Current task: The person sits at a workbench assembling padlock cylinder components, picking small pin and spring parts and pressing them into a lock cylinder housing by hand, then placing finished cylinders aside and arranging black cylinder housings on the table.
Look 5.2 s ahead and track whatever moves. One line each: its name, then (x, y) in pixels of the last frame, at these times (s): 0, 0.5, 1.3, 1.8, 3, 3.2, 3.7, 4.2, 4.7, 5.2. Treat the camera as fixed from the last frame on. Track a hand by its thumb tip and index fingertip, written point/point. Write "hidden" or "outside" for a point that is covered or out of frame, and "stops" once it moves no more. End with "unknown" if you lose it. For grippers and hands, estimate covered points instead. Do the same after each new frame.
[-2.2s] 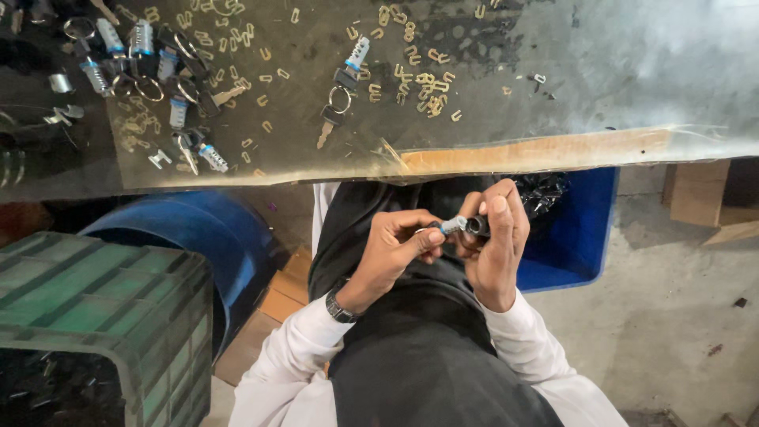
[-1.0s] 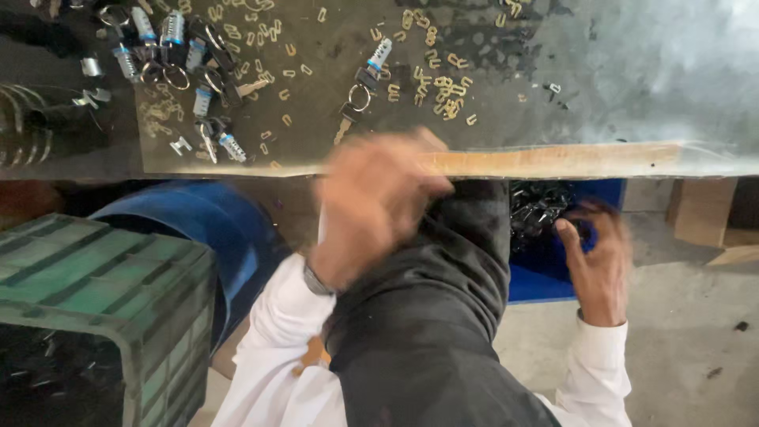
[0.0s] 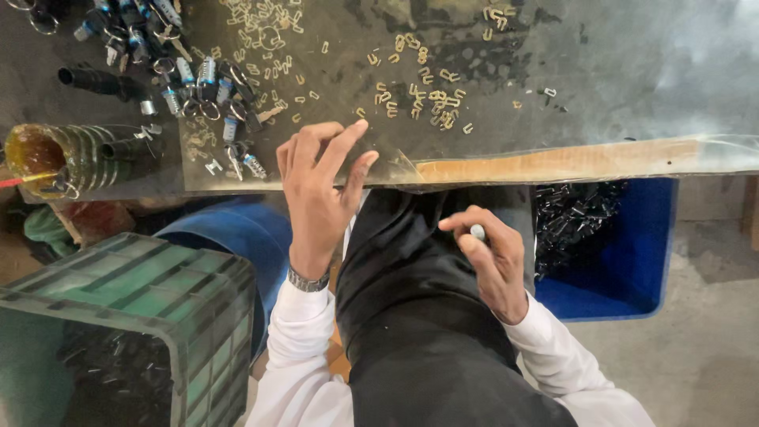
lock cylinder with keys: (477, 234) (457, 210) (456, 213) (455, 213) (400, 212) (420, 205) (432, 210) (444, 219) (462, 228) (520, 245)
black cylinder housing: hidden hidden hidden hidden outside (640, 90) (540, 203) (507, 207) (501, 224) (561, 247)
left hand: (371, 150)/(358, 120) (393, 210)/(395, 200) (433, 211)/(428, 199) (439, 213)/(437, 204) (411, 219)/(421, 199) (405, 215)/(431, 192) (421, 218)/(435, 212) (435, 223)/(443, 219) (455, 234)/(447, 227) (460, 255)/(460, 225)
right hand: (466, 235)/(447, 228) (454, 219)/(449, 201) (462, 221)/(457, 218) (459, 224)/(459, 218) outside (625, 102)/(678, 57) (539, 229)/(540, 176) (532, 198)/(522, 189) (500, 204)/(504, 211) (575, 224)/(569, 235)

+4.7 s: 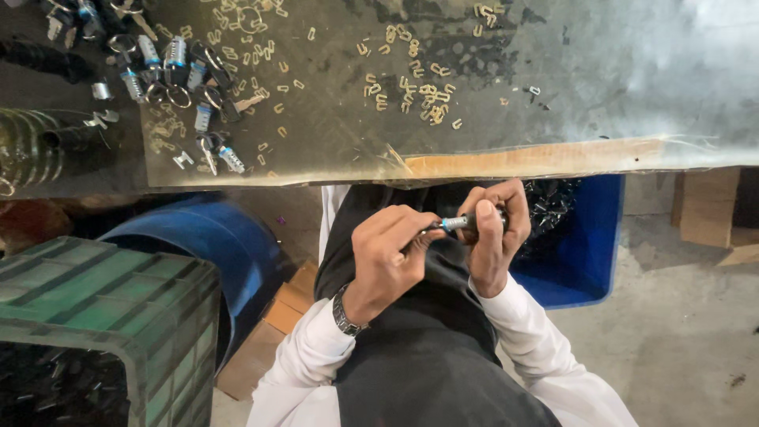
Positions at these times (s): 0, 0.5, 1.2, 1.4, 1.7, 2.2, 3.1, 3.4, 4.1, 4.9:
lock cylinder with keys: (446, 224) (494, 241) hidden hidden hidden hidden hidden hidden hidden hidden
black cylinder housing: (484, 219) (534, 242) hidden hidden hidden hidden hidden hidden hidden hidden
lock cylinder with keys: (223, 151) (223, 151) (223, 151) (223, 151) (228, 144) (236, 132) (443, 199) (429, 199) (430, 201) (433, 211)
lock cylinder with keys: (196, 76) (196, 76) (287, 72) (310, 79) stops
lock cylinder with keys: (174, 63) (174, 63) (280, 51) (302, 55) stops
lock cylinder with keys: (153, 61) (153, 61) (233, 58) (246, 39) stops
lock cylinder with keys: (204, 109) (204, 109) (249, 113) (255, 117) (249, 101) (273, 90) stops
left hand: (441, 230)/(433, 223) (447, 251)/(449, 220) (232, 66)/(210, 25) (226, 113)/(177, 72) (266, 132)/(213, 80) (253, 134)/(222, 109) (362, 179)/(354, 171) (367, 182)/(360, 173) (407, 204)/(407, 189) (423, 213)/(422, 197)
right hand: (483, 200)/(486, 206) (546, 219)/(540, 230) (463, 215)/(463, 204) (454, 222)/(454, 212) (424, 223)/(424, 213) (383, 257)/(381, 237) (448, 202)/(420, 201) (426, 212)/(416, 190) (430, 215)/(440, 204) (426, 226)/(443, 212)

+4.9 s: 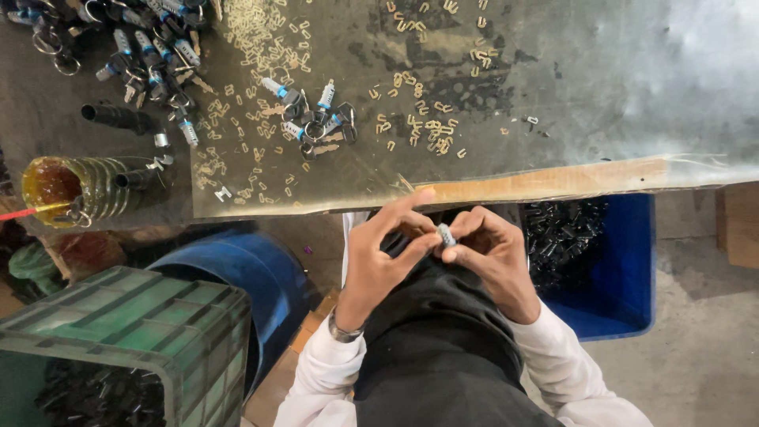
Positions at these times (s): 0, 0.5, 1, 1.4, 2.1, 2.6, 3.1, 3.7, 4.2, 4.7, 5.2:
lock cylinder with keys: (446, 236) (410, 244) (394, 209) (426, 231) (452, 239) (458, 240) (368, 176) (358, 172) stops
black cylinder housing: hidden hidden outside (523, 222) (493, 234) (499, 246) (516, 162) (568, 195) (514, 223) (495, 234) (490, 230)
small silver metal sleeve: hidden hidden hidden hidden hidden hidden (488, 155) (489, 157) (452, 218) (447, 238) (444, 231)
left hand: (436, 237)/(434, 223) (414, 248)/(418, 234) (388, 220)/(408, 192) (424, 243)/(434, 230) (449, 247)/(440, 237) (451, 246)/(461, 251) (366, 185)/(353, 163) (488, 174)/(485, 146) (452, 224)/(447, 212) (446, 241)/(459, 227) (442, 235)/(449, 221)

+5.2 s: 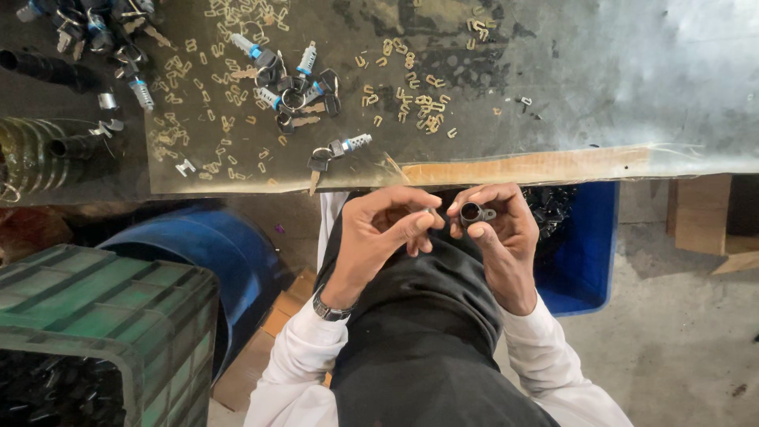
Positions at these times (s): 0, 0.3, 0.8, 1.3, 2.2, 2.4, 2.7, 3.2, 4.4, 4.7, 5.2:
lock cylinder with keys: (340, 147) (340, 147) (340, 147) (340, 147) (342, 147) (341, 146) (330, 182) (407, 214) (433, 237) (444, 244) (453, 254)
black cylinder housing: (476, 213) (478, 211) (470, 216) (465, 218) hidden hidden hidden (477, 238) (484, 244) (481, 247) (479, 253)
small silver metal sleeve: (428, 213) (431, 217) (449, 216) (444, 219) hidden hidden hidden hidden hidden hidden hidden
left hand: (427, 217)/(434, 202) (433, 225)/(437, 204) (450, 230)/(452, 202) (448, 233)/(451, 200) (344, 168)/(333, 141) (336, 158)/(329, 152) (327, 193)/(317, 182) (389, 224)/(400, 208) (423, 243)/(435, 241) (438, 249)/(439, 246) (438, 268)/(445, 251)
right hand: (473, 225)/(477, 199) (475, 225)/(481, 199) (462, 228)/(472, 204) (455, 230)/(467, 209) (590, 420)/(609, 392) outside/(594, 405) outside/(585, 414) (496, 232)/(487, 224) (507, 225)/(501, 227) (502, 224)/(498, 230) (471, 226)/(478, 238)

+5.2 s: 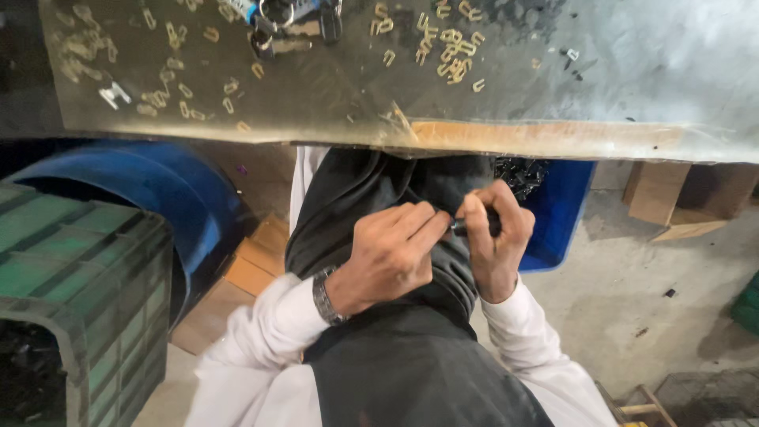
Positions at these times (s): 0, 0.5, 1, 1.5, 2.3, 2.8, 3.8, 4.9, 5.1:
lock cylinder with keys: outside outside outside (401, 171) hidden hidden (391, 222) (450, 245) (433, 244)
left hand: (432, 237)/(443, 219) (355, 133)/(361, 103) (360, 39)/(351, 39) (389, 152)/(390, 143) (363, 105)/(360, 79) (352, 62)/(348, 40) (302, 104)/(291, 84) (390, 202)/(379, 183) (388, 207)/(374, 193)
right hand: (473, 193)/(477, 206) (549, 199)/(557, 196) (442, 203)/(412, 190) (434, 173)/(404, 165) (382, 166)/(394, 132) (385, 165)/(377, 148) (382, 229)/(390, 216) (435, 251)/(437, 238) (422, 249)/(420, 239)

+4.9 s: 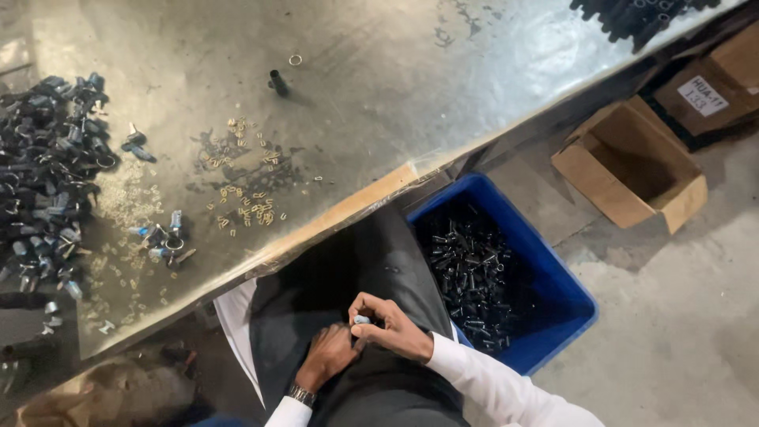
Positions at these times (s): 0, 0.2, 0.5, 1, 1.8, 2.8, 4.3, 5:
lock cylinder with keys: (362, 320) (353, 329) (354, 321) (350, 308) (340, 306) (388, 337) hidden (320, 310)
left hand: (363, 339)/(350, 331) (362, 344)/(349, 341) (364, 348)/(355, 327) (356, 356)/(349, 334) (320, 264)/(318, 264) (263, 304)/(252, 303) (309, 301)/(309, 298) (316, 299)/(317, 296)
right hand: (353, 332)/(356, 323) (345, 337)/(348, 334) (346, 328)/(350, 328) (340, 315)/(347, 315) (330, 313)/(337, 313) (372, 348)/(376, 338) unknown

